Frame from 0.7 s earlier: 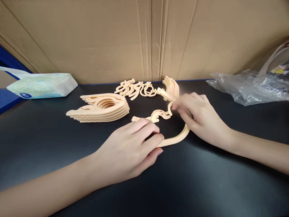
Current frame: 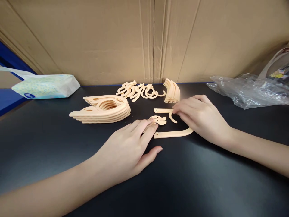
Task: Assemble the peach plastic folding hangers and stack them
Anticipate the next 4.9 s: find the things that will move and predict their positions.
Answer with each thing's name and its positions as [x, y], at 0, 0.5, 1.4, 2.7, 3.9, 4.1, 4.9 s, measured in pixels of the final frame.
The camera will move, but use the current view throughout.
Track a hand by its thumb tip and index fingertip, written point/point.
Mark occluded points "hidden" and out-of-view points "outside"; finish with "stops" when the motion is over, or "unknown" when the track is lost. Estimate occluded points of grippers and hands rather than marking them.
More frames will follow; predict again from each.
peach folding hanger body: [183, 124] [181, 119] [187, 111] [185, 116] [183, 118] [184, 118] [185, 116]
peach forked hanger connector piece: [154, 122] [153, 123] [150, 125] [149, 136] [150, 138] [150, 138] [147, 133]
left hand: [159, 144]/[158, 124] [139, 132]/[156, 123] [154, 131]/[149, 121] [161, 141]/[151, 130] [158, 142]/[146, 134] [159, 140]/[147, 133] [160, 137]/[144, 135]
right hand: [181, 110]/[175, 114] [171, 134]/[173, 136] [172, 129]/[167, 124] [171, 138]/[166, 130] [173, 140]/[165, 133] [172, 140]/[165, 133] [172, 137]/[165, 131]

